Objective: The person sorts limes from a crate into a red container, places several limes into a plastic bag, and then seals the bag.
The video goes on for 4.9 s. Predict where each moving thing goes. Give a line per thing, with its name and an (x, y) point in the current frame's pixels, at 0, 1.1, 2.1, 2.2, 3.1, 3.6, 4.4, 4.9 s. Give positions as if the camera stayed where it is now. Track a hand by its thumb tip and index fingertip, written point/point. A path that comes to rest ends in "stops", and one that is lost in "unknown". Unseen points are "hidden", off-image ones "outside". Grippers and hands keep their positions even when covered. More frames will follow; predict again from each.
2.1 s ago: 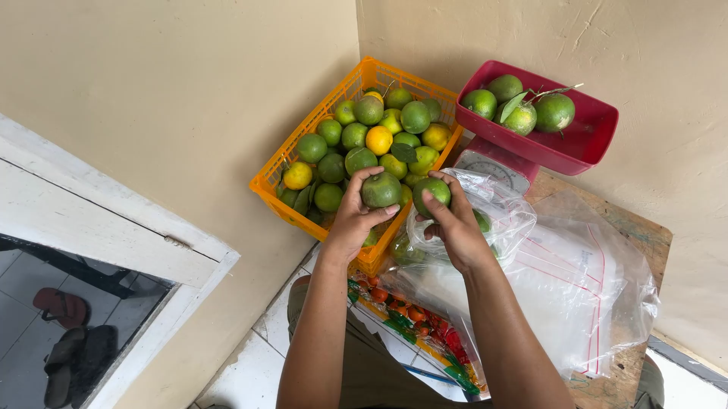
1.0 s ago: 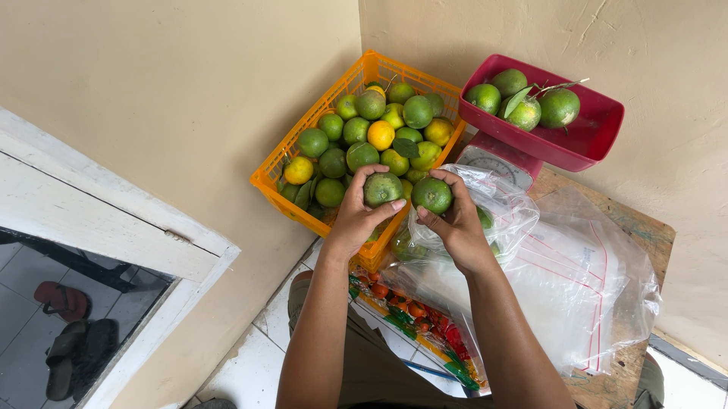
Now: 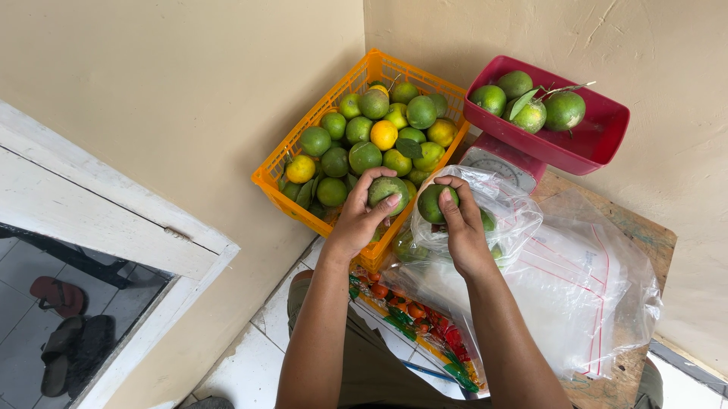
dull green lime: (388, 195) (391, 197) (382, 183) (382, 181) (380, 203) hidden hidden hidden
dark green lime: (436, 203) (441, 208) (436, 208) (439, 206) (449, 208) (527, 170) (560, 130) (559, 135)
left hand: (396, 196)/(392, 174) (379, 184)/(396, 177) (393, 184)/(376, 161) (394, 183)/(378, 158) (378, 204)/(380, 189) (398, 195)/(395, 186) (414, 206)/(408, 192) (404, 199)/(402, 190)
right hand: (449, 190)/(438, 181) (467, 190)/(441, 189) (421, 211)/(433, 186) (421, 214)/(437, 186) (429, 219)/(449, 186) (500, 179)/(541, 146) (543, 137)/(572, 117) (544, 137)/(562, 123)

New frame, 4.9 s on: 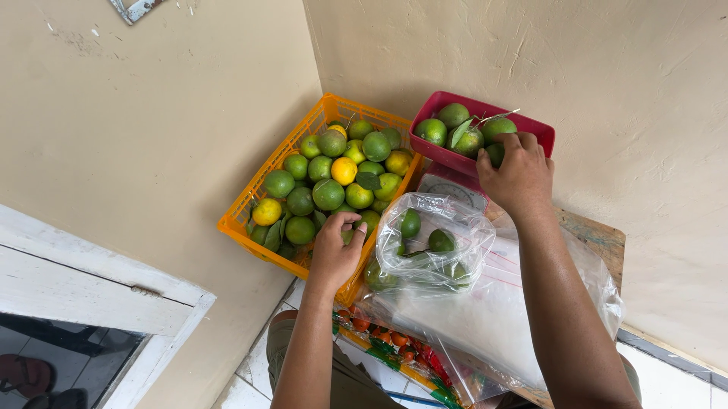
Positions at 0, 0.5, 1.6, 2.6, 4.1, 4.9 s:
dull green lime: hidden (338, 239) hidden (340, 203) (331, 212) (333, 204)
yellow-green lime: hidden (329, 265) hidden (305, 220) (286, 209) (286, 214)
left hand: (362, 228)/(361, 220) (299, 219)/(306, 197) (331, 280)/(325, 256) (322, 231)/(308, 206) (282, 198)/(287, 193) (320, 221)/(284, 202)
right hand: (483, 157)/(497, 142) (351, 208)/(343, 192) (343, 257)/(342, 231) (324, 207)/(326, 195) (320, 226)/(333, 191) (326, 210)/(339, 188)

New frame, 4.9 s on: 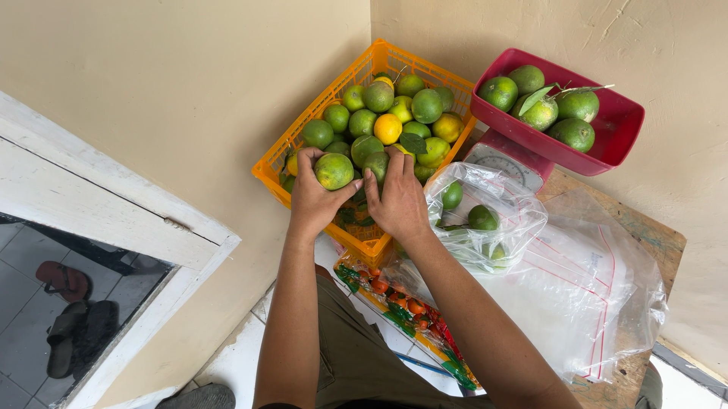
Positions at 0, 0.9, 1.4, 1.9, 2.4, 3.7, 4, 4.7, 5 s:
yellow-green lime: (333, 170) (342, 176) stops
left hand: (362, 183)/(326, 157) (364, 190)/(337, 157) (366, 185)/(357, 163) (363, 188)/(352, 165) (352, 172)/(347, 155) (325, 157)/(351, 154) (328, 157)/(349, 154) (338, 171)/(349, 158) (346, 174)/(349, 158)
right hand: (369, 172)/(386, 149) (370, 171)/(387, 149) (374, 169)/(388, 147) (376, 169)/(384, 148) (373, 177)/(378, 151) (386, 170)/(388, 150) stops

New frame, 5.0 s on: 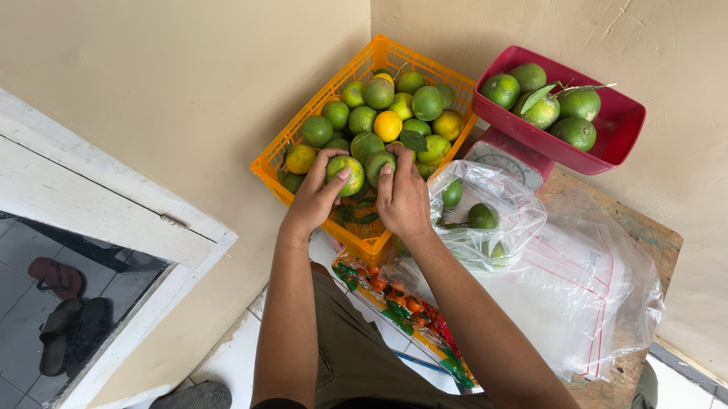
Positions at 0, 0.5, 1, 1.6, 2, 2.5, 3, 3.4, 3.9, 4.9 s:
dull green lime: (380, 168) (380, 167) (380, 167) (408, 164) (454, 194) (551, 164) (606, 139) (625, 125) (620, 117) (605, 112)
yellow-green lime: (345, 175) (345, 174) (345, 174) (361, 186) (366, 222) hidden hidden hidden hidden hidden
left hand: (347, 170)/(349, 154) (345, 166)/(350, 151) (350, 166)/(350, 149) (375, 201)/(359, 175) (375, 220)/(365, 198) (412, 188)/(407, 176) (425, 201)/(419, 179) (432, 199)/(426, 177) (427, 201)/(420, 183) (426, 200)/(418, 185)
right hand: (391, 165)/(388, 148) (390, 166)/(389, 146) (390, 165)/(389, 146) (428, 162)/(418, 144) (464, 191)/(463, 173) (518, 166)/(574, 146) (572, 147)/(638, 118) (601, 137)/(661, 108) (597, 129)/(644, 106) (590, 124)/(614, 101)

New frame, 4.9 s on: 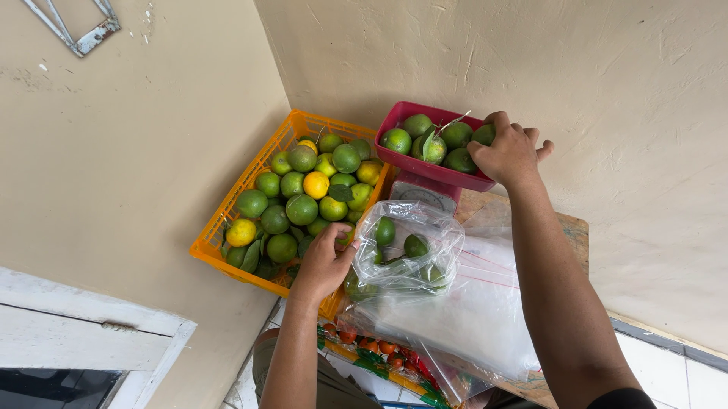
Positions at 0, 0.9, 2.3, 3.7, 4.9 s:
left hand: (357, 242)/(349, 230) (355, 241)/(348, 228) (353, 242)/(345, 231) (402, 188)/(397, 154) (412, 210)/(396, 171)
right hand: (476, 147)/(489, 126) (474, 146)/(474, 122) (470, 140)/(469, 127) (452, 148)/(461, 129) (429, 222)/(461, 183)

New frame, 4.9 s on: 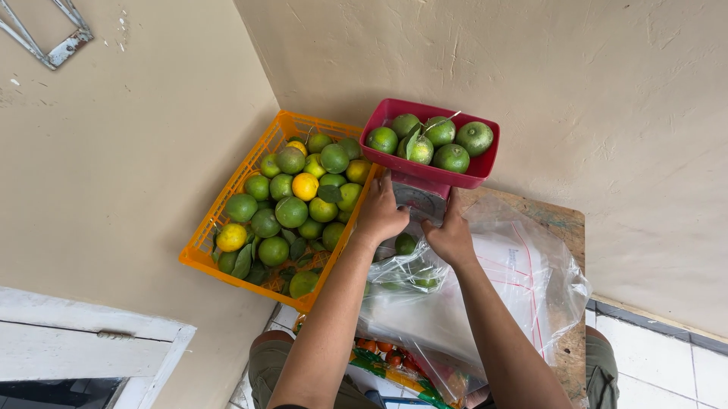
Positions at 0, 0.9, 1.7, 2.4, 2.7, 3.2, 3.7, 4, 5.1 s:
bright green lime: (382, 141) (382, 141) (382, 141) (382, 141) (382, 141) (373, 148) (375, 137) (391, 216) (378, 251)
clear plastic bag with limes: (404, 264) (404, 264) (385, 261) (385, 260) (383, 262) (381, 260) (385, 258) (389, 262) (392, 258)
left hand: (404, 210)/(387, 170) (396, 222)/(393, 187) (348, 249)/(355, 229) (345, 249)/(348, 229) (345, 249)/(348, 230) (344, 248)/(347, 230) (348, 247)/(351, 230) (367, 260)/(362, 237) (353, 270)/(354, 229)
right hand: (420, 222)/(452, 181) (426, 219)/(448, 189) (401, 238)/(393, 228) (417, 162)/(414, 149) (380, 159)/(384, 137) (368, 161)/(380, 137) (367, 150)/(385, 118) (404, 201)/(384, 197) (381, 268)/(375, 238)

